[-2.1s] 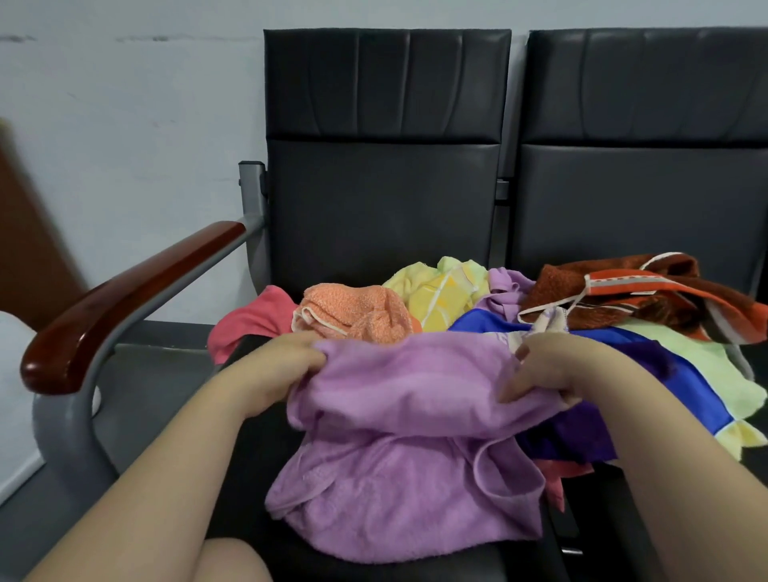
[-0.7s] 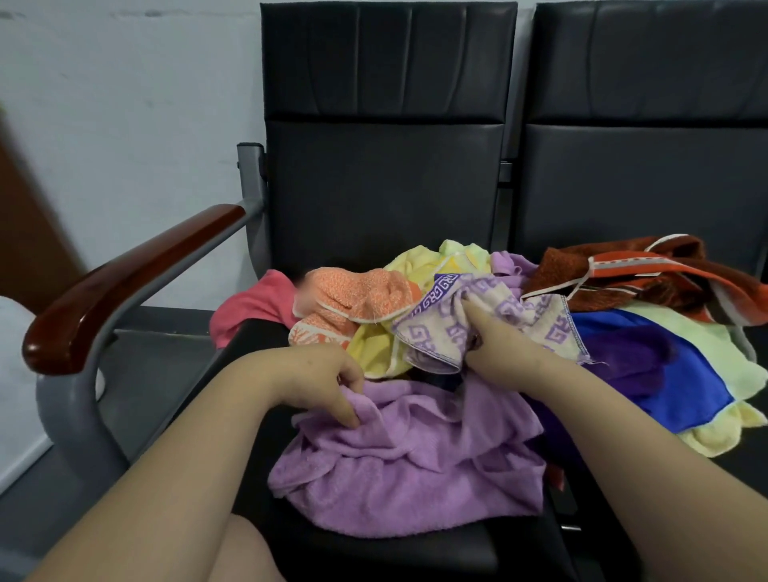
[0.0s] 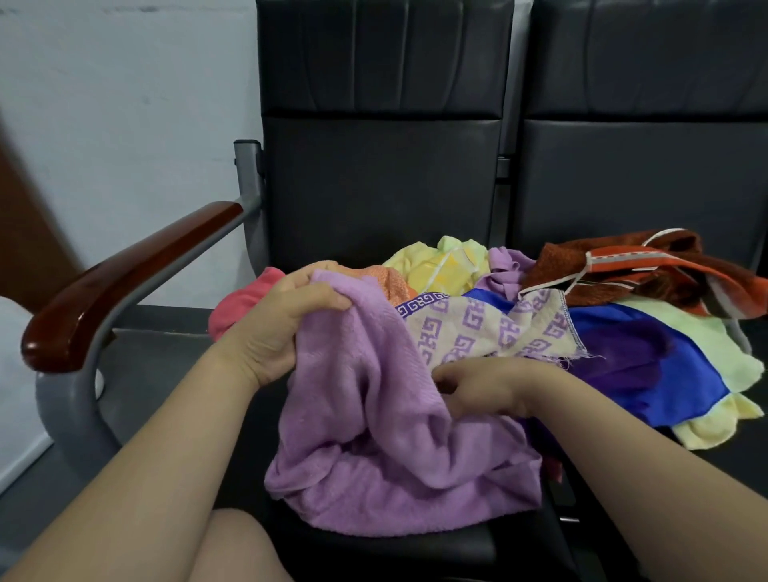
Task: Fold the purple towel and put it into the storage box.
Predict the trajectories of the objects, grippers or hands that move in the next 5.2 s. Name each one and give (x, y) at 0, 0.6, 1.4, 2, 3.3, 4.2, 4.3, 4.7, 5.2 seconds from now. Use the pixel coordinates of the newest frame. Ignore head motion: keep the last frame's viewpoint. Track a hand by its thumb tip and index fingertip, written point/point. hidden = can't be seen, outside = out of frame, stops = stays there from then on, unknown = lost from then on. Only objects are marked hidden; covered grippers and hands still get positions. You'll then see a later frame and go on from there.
light purple towel: (384, 432) (383, 436) (402, 437) (408, 446) (429, 423) (419, 399) (417, 385) (444, 292) (453, 317)
left hand: (354, 303)/(347, 298) (325, 275)/(324, 278) (321, 372)/(310, 369) (324, 414)/(310, 393) (370, 380)/(352, 378) (316, 280)/(313, 281) (303, 262)/(300, 260) (239, 141)/(241, 134) (298, 159)/(295, 153)
right hand: (431, 429)/(422, 410) (424, 417)/(416, 411) (500, 331)/(510, 324) (519, 327)/(521, 324) (551, 261)/(556, 264) (560, 246)/(562, 253) (560, 225)/(562, 231) (653, 97)/(638, 106) (650, 134)/(632, 167)

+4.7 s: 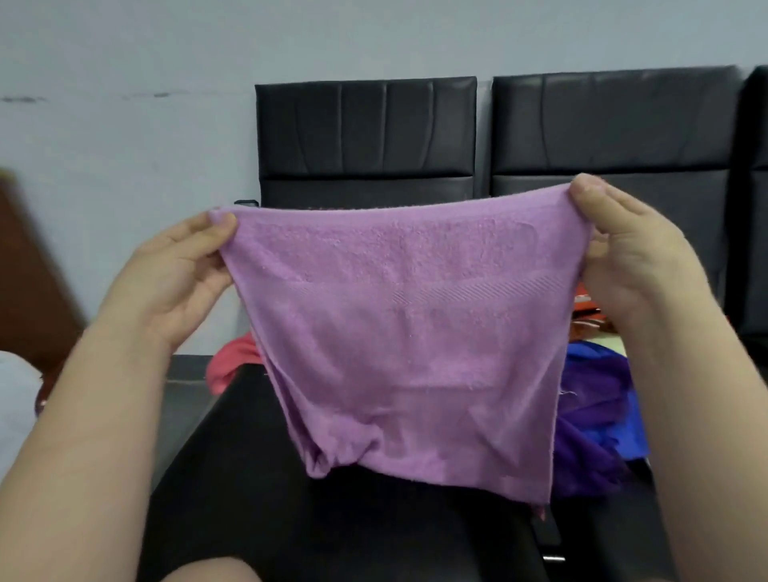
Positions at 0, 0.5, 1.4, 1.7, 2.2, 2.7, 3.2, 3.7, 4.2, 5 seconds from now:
light purple towel: (414, 342) (425, 363) (410, 437) (411, 435) (438, 373) (431, 323) (398, 315) (366, 419) (412, 403) (407, 378)
left hand: (237, 222)/(239, 215) (287, 231)/(285, 227) (408, 284)/(430, 302) (392, 270)/(427, 304) (409, 310)/(404, 302) (364, 245)/(369, 232) (328, 190)/(339, 172) (335, 302)/(346, 318) (382, 343)/(380, 334) (355, 319)/(356, 296)
right hand: (566, 183)/(561, 185) (573, 207)/(565, 231) (399, 300)/(405, 306) (400, 301)/(407, 296) (471, 227)/(455, 220) (513, 211)/(497, 190) (514, 186)/(492, 180) (408, 343)/(390, 342) (438, 315)/(431, 298) (440, 321)/(436, 292)

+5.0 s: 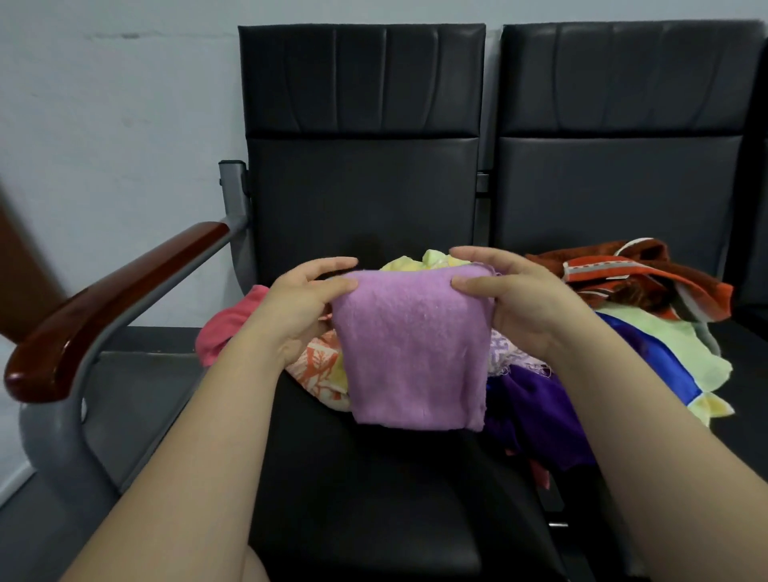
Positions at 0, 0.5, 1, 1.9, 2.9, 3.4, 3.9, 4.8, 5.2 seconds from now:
light purple towel: (414, 348) (413, 336) (408, 345) (407, 378) (412, 376) (425, 354) (443, 345) (416, 317) (309, 328)
left hand: (358, 286)/(358, 261) (367, 269)/(368, 256) (357, 243)/(365, 259) (369, 365)/(363, 356) (380, 345)/(380, 338) (411, 302)/(431, 298) (386, 293)/(399, 299) (387, 290)/(365, 246) (265, 316)/(265, 280)
right hand: (452, 287)/(447, 257) (466, 284)/(461, 264) (468, 261)/(456, 269) (472, 418)/(474, 420) (475, 365)/(470, 368) (480, 301)/(446, 320) (491, 306)/(480, 299) (456, 275)/(454, 248) (353, 310)/(354, 281)

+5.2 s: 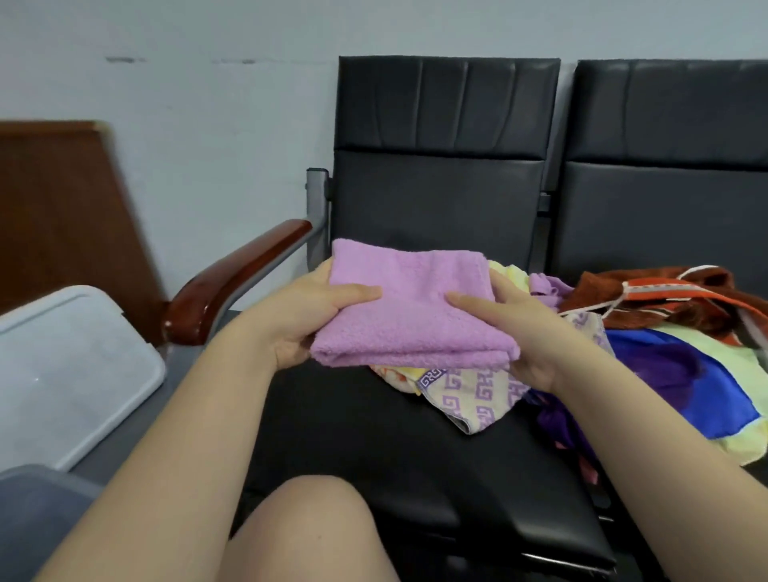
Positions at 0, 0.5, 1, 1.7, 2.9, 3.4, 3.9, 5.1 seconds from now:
light purple towel: (412, 306) (172, 393) outside outside outside outside outside outside
left hand: (382, 291)/(377, 266) (105, 379)/(89, 346) outside outside outside unknown
right hand: (450, 294)/(450, 273) (203, 355)/(186, 336) (6, 567)/outside outside unknown

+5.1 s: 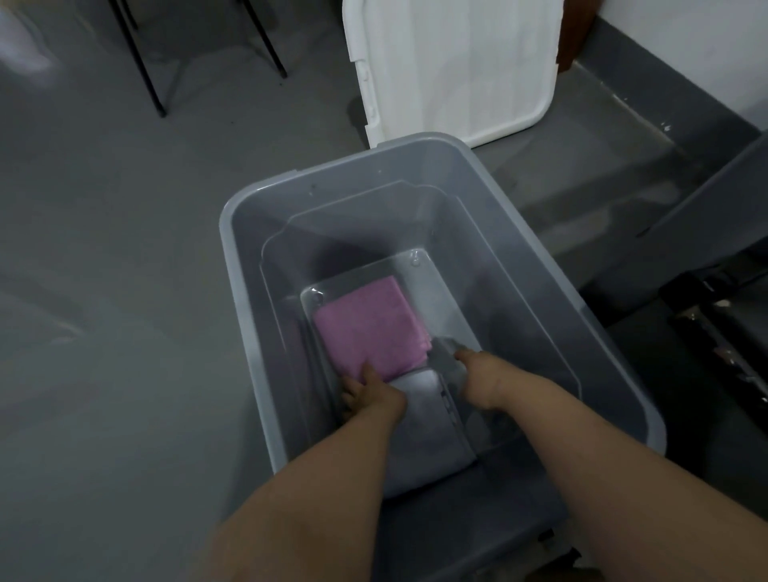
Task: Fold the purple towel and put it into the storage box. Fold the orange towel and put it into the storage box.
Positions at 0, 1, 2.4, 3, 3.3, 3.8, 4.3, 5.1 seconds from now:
left hand: (387, 382)/(358, 366) outside unknown
right hand: (462, 388)/(456, 351) outside unknown

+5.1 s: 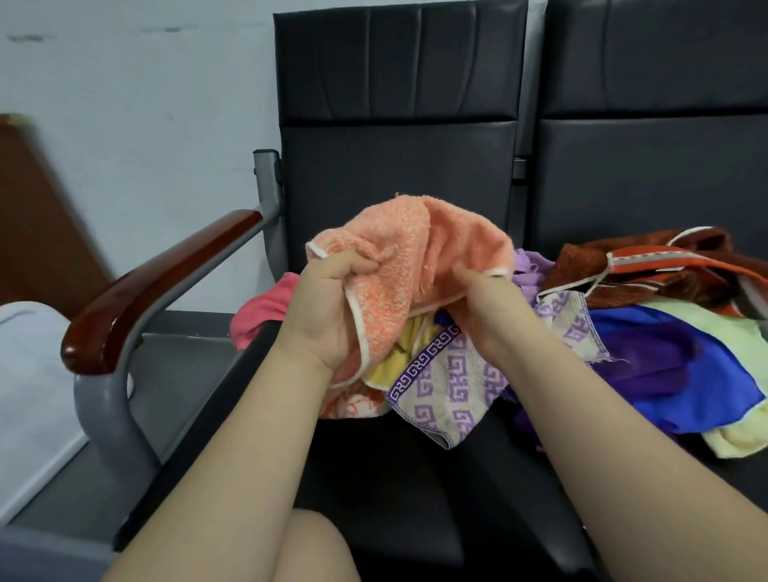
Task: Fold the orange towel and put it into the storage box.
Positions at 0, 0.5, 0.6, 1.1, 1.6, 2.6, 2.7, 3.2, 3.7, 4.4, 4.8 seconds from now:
orange leaf-pattern towel: (396, 270) (458, 312) (474, 317) (505, 369) (483, 358) (418, 246) (422, 255) (451, 274) (479, 264) (465, 330) (452, 350)
left hand: (379, 271)/(405, 243) (312, 208)/(316, 179) (326, 201)/(309, 174) (414, 304)/(412, 274) (341, 264)/(336, 226) (197, 99)/(194, 50) (211, 102)/(205, 63) (256, 110)/(258, 81) (284, 96)/(287, 93) (348, 218)/(344, 226) (447, 193)/(432, 223)
right hand: (448, 266)/(445, 265) (587, 183)/(593, 199) (607, 171)/(592, 185) (634, 238)/(610, 204) (643, 189)/(644, 182) (663, 35)/(651, 13) (664, 50)/(662, 23) (680, 97)/(701, 61) (719, 96)/(702, 104) (603, 180)/(594, 206) (442, 175)/(458, 230)

